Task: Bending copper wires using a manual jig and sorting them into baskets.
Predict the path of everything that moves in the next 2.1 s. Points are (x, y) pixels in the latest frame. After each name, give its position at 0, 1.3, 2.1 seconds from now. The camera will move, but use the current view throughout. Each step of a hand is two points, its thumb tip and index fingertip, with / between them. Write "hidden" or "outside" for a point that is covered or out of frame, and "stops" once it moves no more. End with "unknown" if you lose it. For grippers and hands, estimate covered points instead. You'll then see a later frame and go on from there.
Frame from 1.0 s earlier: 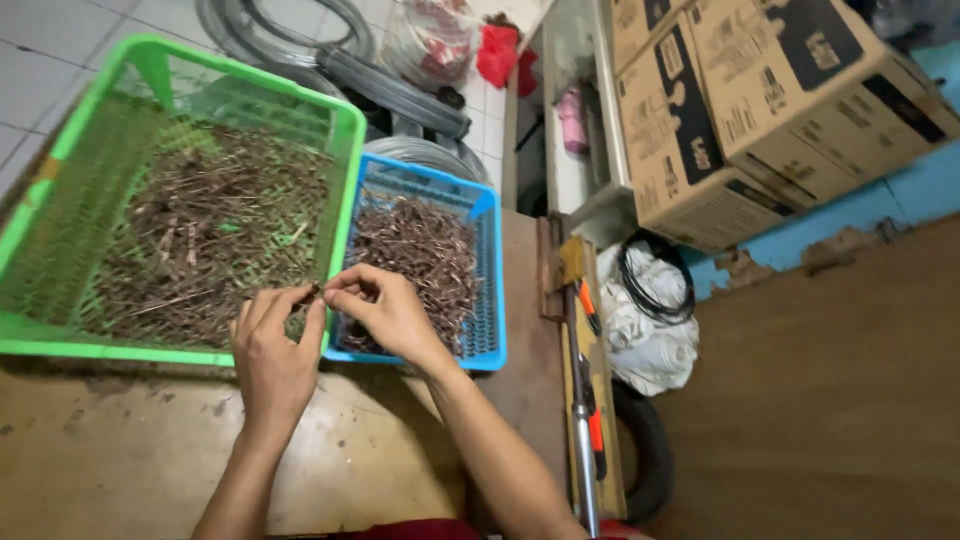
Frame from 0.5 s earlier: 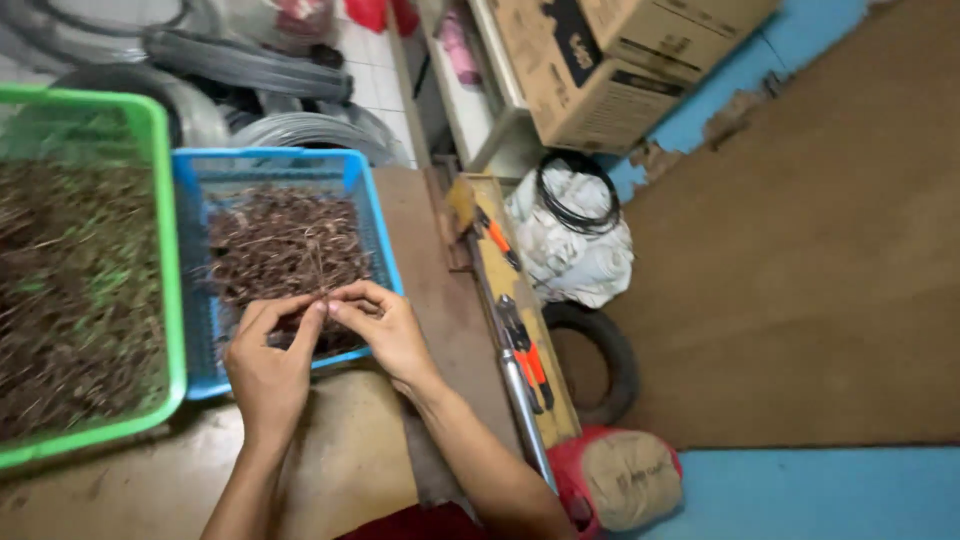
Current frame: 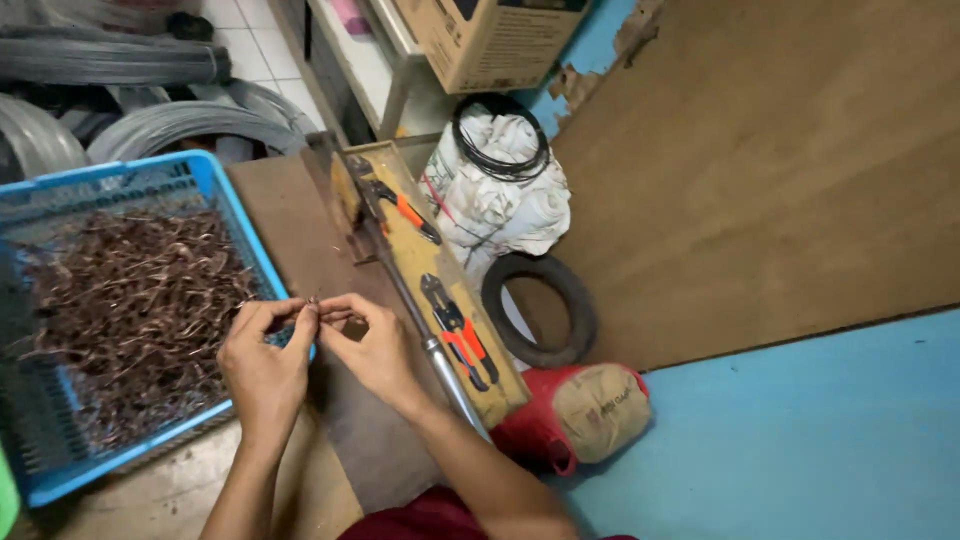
short copper wire piece: (314, 303) (362, 222) (360, 218)
long metal jig lever: (432, 347) (443, 306) (439, 321)
left hand: (310, 315)/(301, 309) (347, 232)/(339, 224) (354, 210)/(349, 210)
right hand: (318, 329)/(320, 313) (433, 308)/(450, 324) (430, 318)/(445, 331)

